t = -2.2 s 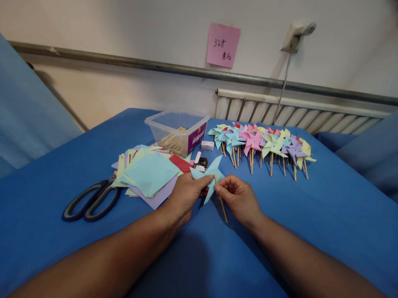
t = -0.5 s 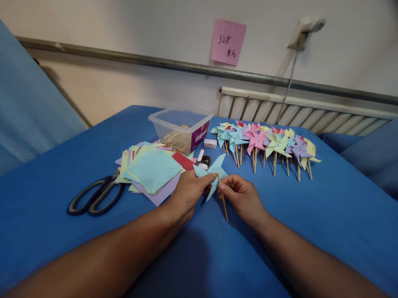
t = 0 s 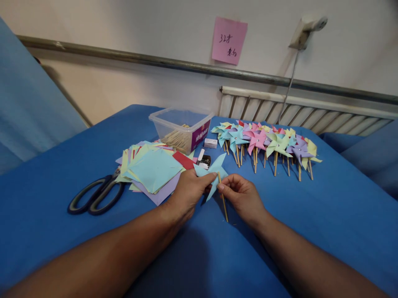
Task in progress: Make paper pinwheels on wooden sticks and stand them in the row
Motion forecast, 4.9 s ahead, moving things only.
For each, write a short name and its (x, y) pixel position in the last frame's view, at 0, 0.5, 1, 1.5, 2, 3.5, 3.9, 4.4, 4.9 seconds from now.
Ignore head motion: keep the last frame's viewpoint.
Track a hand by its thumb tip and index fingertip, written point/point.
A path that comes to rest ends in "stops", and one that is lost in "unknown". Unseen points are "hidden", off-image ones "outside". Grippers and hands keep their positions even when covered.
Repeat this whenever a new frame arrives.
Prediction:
light blue paper pinwheel on a wooden stick: (216, 173) (216, 173) (216, 172) (218, 170) (218, 170) (228, 165) (227, 164) (219, 169) (222, 176)
left hand: (219, 175)/(212, 184) (219, 175)/(210, 185) (217, 174)/(212, 184) (222, 175)/(218, 178) (223, 176)/(218, 178) (215, 164)/(213, 157) (211, 161)/(215, 161) (219, 169)/(218, 165) (227, 175)/(230, 169)
right hand: (217, 184)/(222, 188) (217, 185)/(222, 188) (216, 184)/(222, 189) (217, 184)/(223, 188) (218, 185)/(223, 189) (223, 176)/(219, 176) (223, 177)/(222, 181) (215, 184)/(213, 187) (235, 170)/(231, 174)

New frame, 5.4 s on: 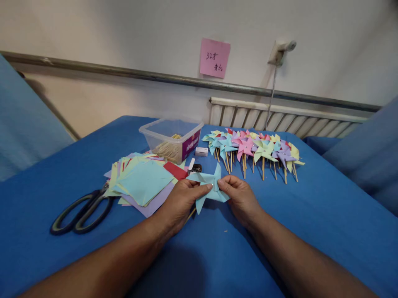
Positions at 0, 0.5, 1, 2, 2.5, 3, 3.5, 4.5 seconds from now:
light blue paper pinwheel on a wooden stick: (211, 186) (211, 187) (211, 189) (211, 184) (210, 183) (209, 184) (220, 163) (215, 169)
left hand: (215, 185)/(218, 184) (213, 188)/(202, 161) (214, 189)/(206, 162) (210, 183)/(207, 167) (211, 181)/(208, 170) (210, 180)/(206, 172) (224, 163)/(215, 157) (217, 165)/(211, 167)
right hand: (219, 182)/(220, 187) (217, 183)/(218, 169) (218, 186)/(212, 176) (209, 197)/(208, 174) (210, 194)/(208, 176) (205, 199)/(207, 176) (220, 174)/(217, 159) (218, 175)/(217, 158)

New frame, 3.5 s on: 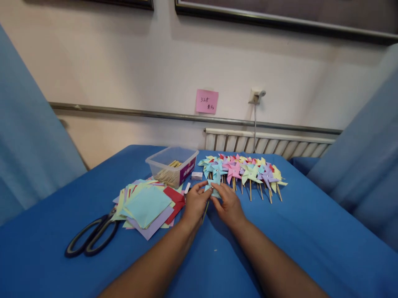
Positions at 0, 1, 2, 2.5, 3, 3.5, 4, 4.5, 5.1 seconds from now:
light blue paper pinwheel on a wooden stick: (213, 188) (209, 193) (208, 187) (212, 179) (212, 178) (213, 177) (211, 179) (204, 184) (204, 186)
left hand: (215, 188)/(209, 182) (210, 189)/(206, 192) (206, 186)/(202, 191) (208, 186)/(205, 185) (206, 185)/(205, 188) (209, 193)/(207, 192) (208, 186)/(204, 183) (206, 184)/(203, 188) (204, 184)/(199, 190)
right hand: (213, 197)/(211, 184) (212, 198)/(211, 184) (201, 207)/(208, 206) (205, 204)/(210, 205) (208, 201)/(210, 203) (208, 201)/(211, 203) (208, 201)/(210, 201) (203, 207)/(206, 208) (201, 209)/(204, 210)

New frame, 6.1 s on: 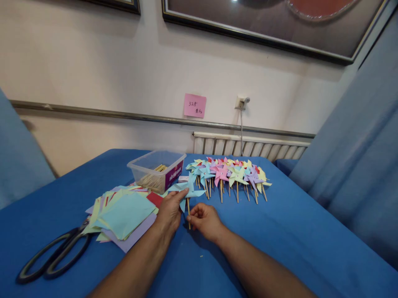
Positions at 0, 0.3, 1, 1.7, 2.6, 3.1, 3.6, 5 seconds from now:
light blue paper pinwheel on a wooden stick: (188, 190) (190, 189) (264, 179) (262, 178) (259, 177) stops
left hand: (190, 189)/(182, 195) (193, 188)/(186, 193) (207, 199)/(205, 197) (211, 204)/(208, 201) (212, 209)/(211, 205) (204, 207)/(206, 205) (191, 204)/(193, 199) (136, 216)/(131, 223)
right hand: (185, 218)/(190, 218) (186, 217)/(191, 217) (268, 198)/(266, 201) (269, 200)/(267, 202) (268, 198)/(269, 199) (204, 195)/(203, 193) unknown

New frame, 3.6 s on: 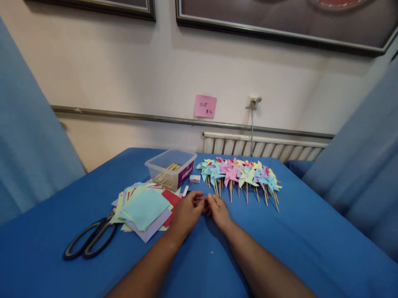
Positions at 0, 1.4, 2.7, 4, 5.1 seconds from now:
left hand: (203, 201)/(205, 196) (155, 209)/(150, 215) (161, 213)/(157, 217) (162, 216)/(159, 214) (171, 212)/(165, 206)

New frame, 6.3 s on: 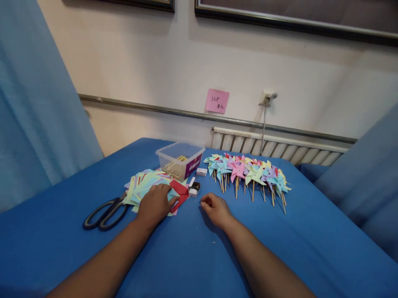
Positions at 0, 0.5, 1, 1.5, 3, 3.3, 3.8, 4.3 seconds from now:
light blue paper square: (157, 186) (155, 189) (154, 184) (192, 182) (204, 185) (199, 185) (194, 183) (198, 184)
left hand: (177, 196)/(173, 191) (172, 191)/(170, 190) (155, 182)/(156, 182) (192, 180)/(190, 173) (206, 188)/(206, 191) (201, 184)/(202, 185) (199, 182)/(198, 178) (203, 186)/(204, 182)
right hand: (202, 203)/(201, 202) (203, 204)/(201, 202) (203, 204)/(201, 202) (212, 187)/(205, 186) (212, 188)/(212, 196) (206, 192)/(208, 204) (212, 193)/(216, 183) (207, 196)/(204, 198)

